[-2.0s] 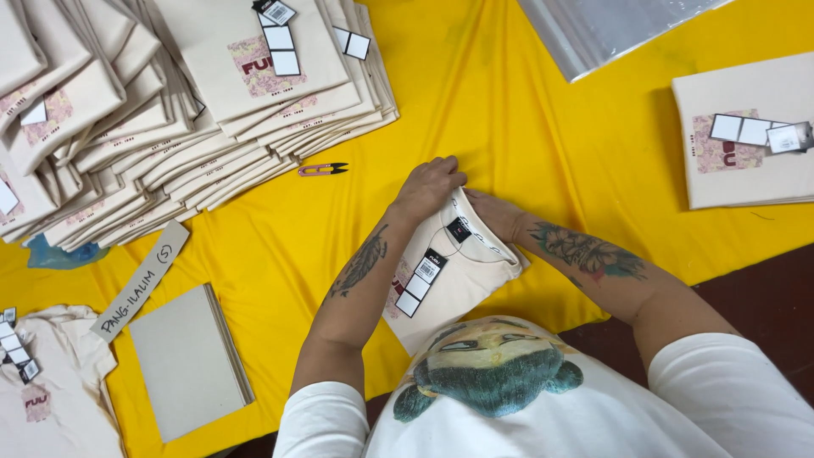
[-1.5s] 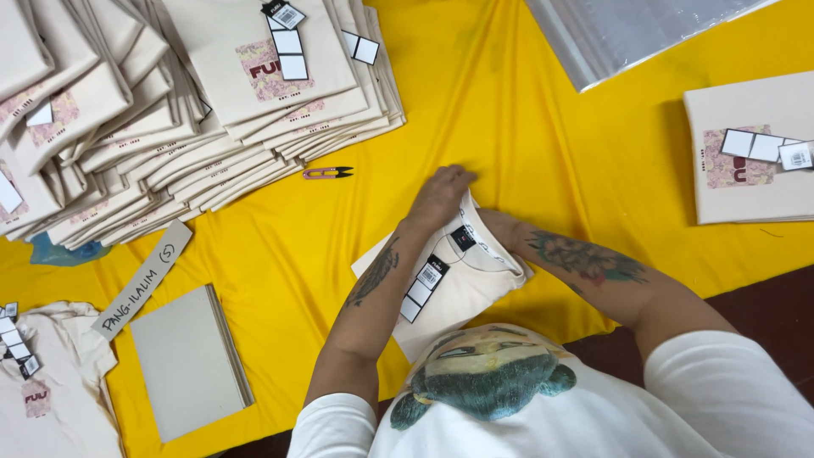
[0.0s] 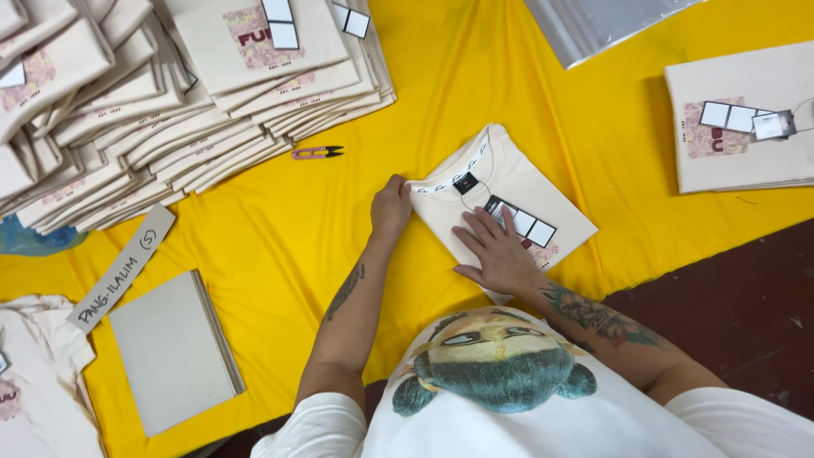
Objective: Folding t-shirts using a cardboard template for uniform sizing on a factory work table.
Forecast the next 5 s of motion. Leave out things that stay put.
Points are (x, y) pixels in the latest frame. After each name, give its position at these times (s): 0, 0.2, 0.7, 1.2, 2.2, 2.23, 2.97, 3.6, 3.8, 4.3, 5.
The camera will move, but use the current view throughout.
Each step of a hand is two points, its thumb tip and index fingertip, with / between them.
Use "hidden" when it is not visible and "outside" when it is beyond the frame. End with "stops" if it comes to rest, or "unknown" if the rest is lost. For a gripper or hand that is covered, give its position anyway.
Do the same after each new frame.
folded cream FUBU t-shirt: (501, 214) (504, 213) (500, 216) (501, 209) (412, 82) (391, 53) outside stops
cream FUBU t-shirt: (32, 401) (32, 401) (32, 401) (32, 401) (32, 401) (32, 401) (32, 401) (32, 401) (32, 401) outside outside
left hand: (404, 186)/(407, 186) (432, 178)/(430, 165) (504, 125)/(494, 125) (421, 127)/(420, 139) (366, 105)/(329, 80) (340, 83)/(299, 57) (244, 210)/(225, 195) (160, 381)/(146, 377) (98, 381)/(83, 378) (82, 347)/(52, 362) outside
right hand: (453, 269)/(453, 231) (452, 269)/(452, 229) (454, 266)/(454, 233) (494, 178)/(508, 150) (465, 83)/(467, 46) (449, 58)/(451, 16) (297, 32)/(289, 10) (502, 253)/(505, 263) (378, 301)/(390, 307) (209, 339)/(210, 320) (269, 359)/(260, 332)

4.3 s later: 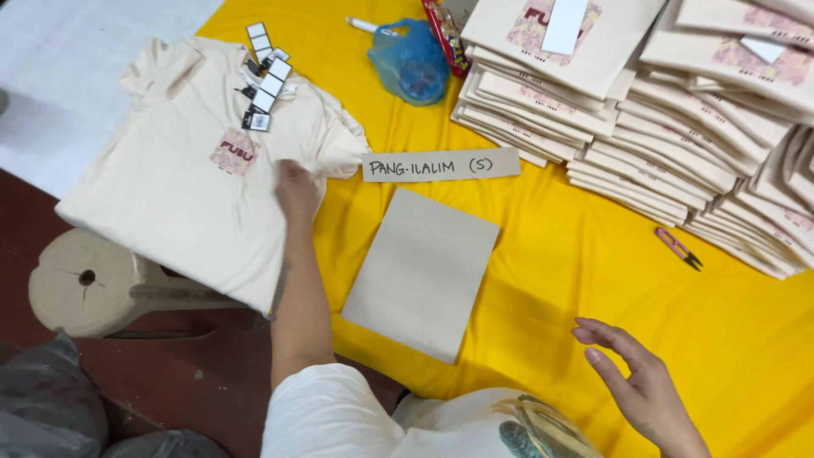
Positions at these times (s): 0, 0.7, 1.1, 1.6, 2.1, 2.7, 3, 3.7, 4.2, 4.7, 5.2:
cream FUBU t-shirt: (214, 172) (90, 132) outside outside outside outside outside outside (647, 352) (653, 379) (645, 371)
left hand: (324, 171)/(292, 158) (42, 168)/(34, 156) outside outside outside outside outside (577, 298)/(562, 305) (575, 206)/(571, 198) (490, 355)/(462, 323) (464, 383)/(449, 363)
right hand: (590, 353)/(580, 325) (597, 408)/(592, 370) outside outside outside outside outside outside outside outside outside

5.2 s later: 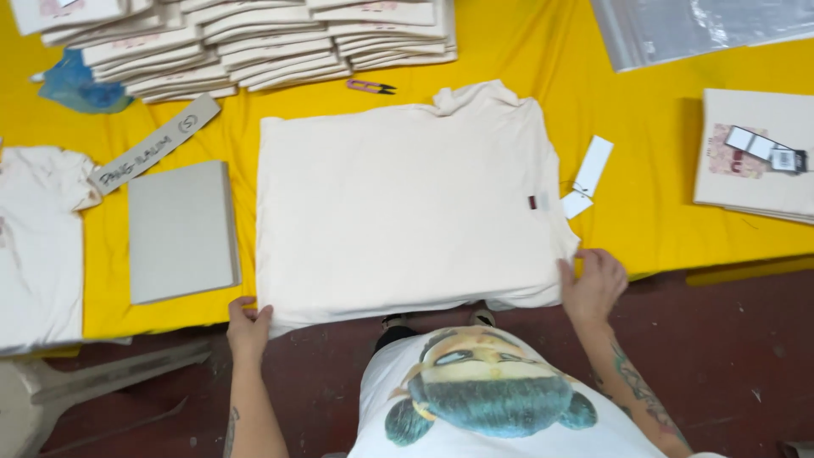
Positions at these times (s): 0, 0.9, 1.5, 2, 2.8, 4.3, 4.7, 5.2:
grey cardboard sheet: (181, 232) (181, 232) (181, 232) (181, 232) (185, 233) (485, 219) (515, 207) (515, 207)
left hand: (267, 308)/(250, 302) (233, 234)/(210, 220) (233, 225)/(214, 223) (230, 229)/(219, 222) (239, 218)/(214, 221) (495, 187)/(491, 147) (519, 166)/(516, 158) (517, 165)/(515, 156)
right hand: (561, 264)/(578, 255) (510, 246)/(534, 225) (510, 244)/(533, 225) (510, 243)/(533, 225) (513, 244)/(536, 224) (532, 254)/(547, 244) (570, 256)/(589, 244) (508, 207)/(523, 186)

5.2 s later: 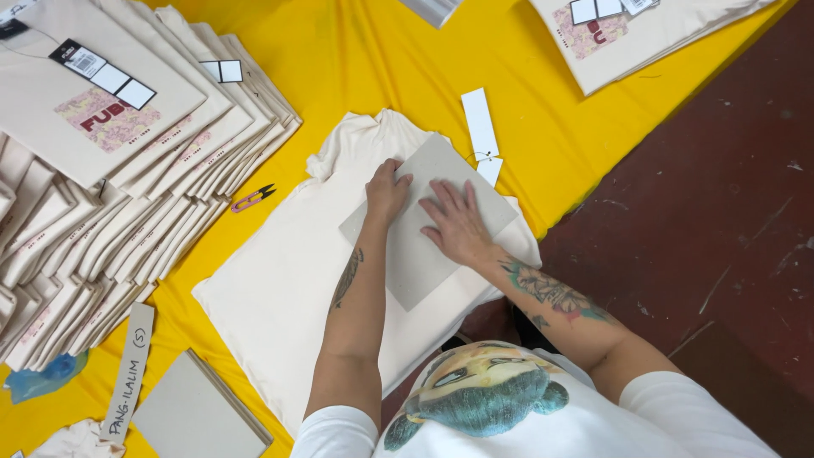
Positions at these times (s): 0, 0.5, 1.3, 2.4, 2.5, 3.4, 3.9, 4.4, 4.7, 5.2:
cream FUBU t-shirt: (356, 274) (356, 274) (363, 301) (374, 294) (364, 298) (378, 293) (379, 292) (370, 295) (367, 298) (361, 294)
grey cardboard sheet: (427, 221) (427, 223) (427, 249) (427, 249) (427, 249) (427, 249) (427, 249) (427, 249) (427, 249) hidden
left hand: (408, 175)/(402, 167) (409, 177)/(402, 167) (412, 234)/(405, 221) (239, 388)/(238, 383) (242, 408)/(239, 392) (269, 369)/(265, 361) (268, 384)/(268, 370) (476, 294)/(469, 291) (486, 320)/(481, 312) (391, 244)/(423, 227)
right hand: (421, 227)/(420, 200) (422, 225)/(421, 196) (426, 222)/(427, 193) (417, 221)/(418, 200) (415, 222)/(421, 203) (415, 228)/(420, 184) (422, 212)/(429, 179) (439, 181)/(433, 169) (442, 176)/(434, 168) (448, 219)/(450, 209)

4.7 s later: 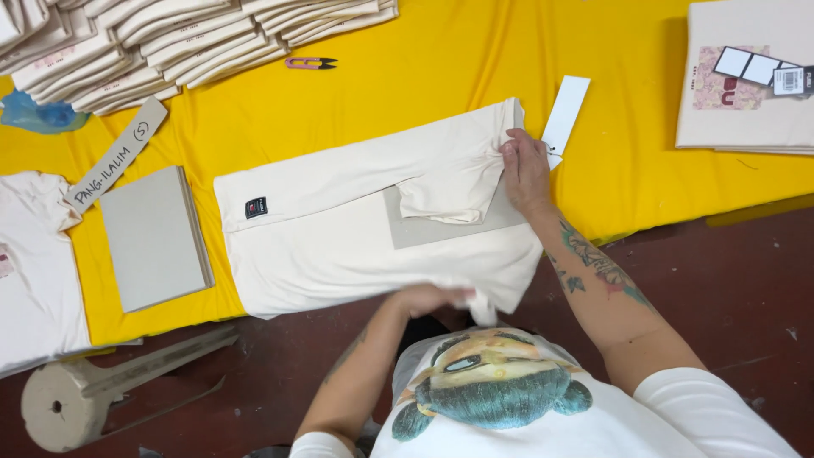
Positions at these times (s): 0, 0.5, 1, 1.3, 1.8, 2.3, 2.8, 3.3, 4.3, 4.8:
cream FUBU t-shirt: (375, 214) (371, 208) (380, 199) (389, 196) (370, 193) (382, 198) (376, 197) (377, 198) (383, 199) (391, 195)
left hand: (468, 294)/(465, 286) (425, 178)/(463, 181) (271, 284)/(274, 268) (244, 238)/(241, 241) (231, 237)/(222, 220) (401, 182)/(400, 180) (458, 206)/(458, 202) (488, 186)/(489, 176) (442, 161)/(442, 145) (260, 230)/(231, 228)
right hand: (512, 143)/(507, 132) (489, 188)/(496, 180) (503, 167)/(504, 158) (509, 161)/(510, 156) (498, 163)/(504, 161) (508, 171)/(514, 165) (505, 165)/(511, 163) (507, 158)/(510, 158) (447, 207)/(474, 179) (431, 202)/(470, 177)

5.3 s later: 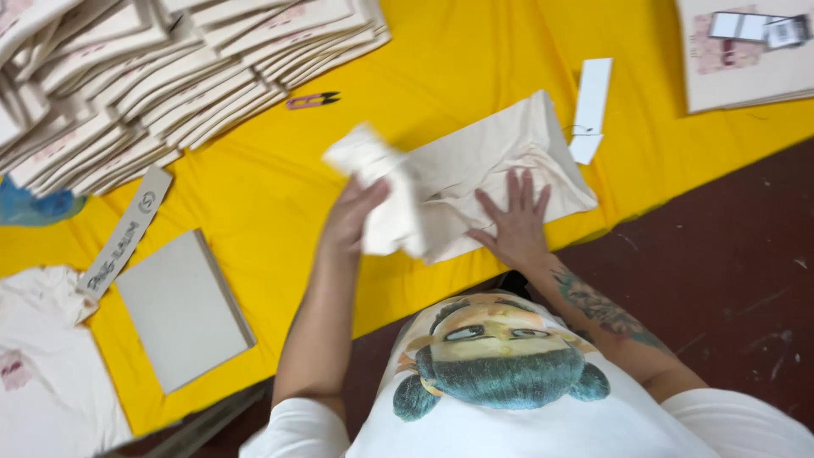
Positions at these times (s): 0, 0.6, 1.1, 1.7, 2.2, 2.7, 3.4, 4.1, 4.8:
cream FUBU t-shirt: (464, 184) (524, 166) (522, 170) (521, 171) (516, 170) (529, 167) (533, 160) (467, 185) (467, 189)
left hand: (385, 185)/(384, 165) (576, 154)/(576, 122) (489, 203)/(497, 184) (503, 209)/(502, 176) (513, 224)/(508, 182) (516, 219)/(513, 182) (470, 169)/(458, 163) (395, 238)/(432, 234) (536, 160)/(504, 132)
right hand: (466, 233)/(476, 191) (478, 237)/(486, 201) (485, 235)/(492, 209) (614, 156)/(633, 155) (584, 143)/(617, 135) (517, 179)/(526, 143) (545, 152)/(570, 138) (567, 155)/(572, 154) (566, 164)/(572, 161)

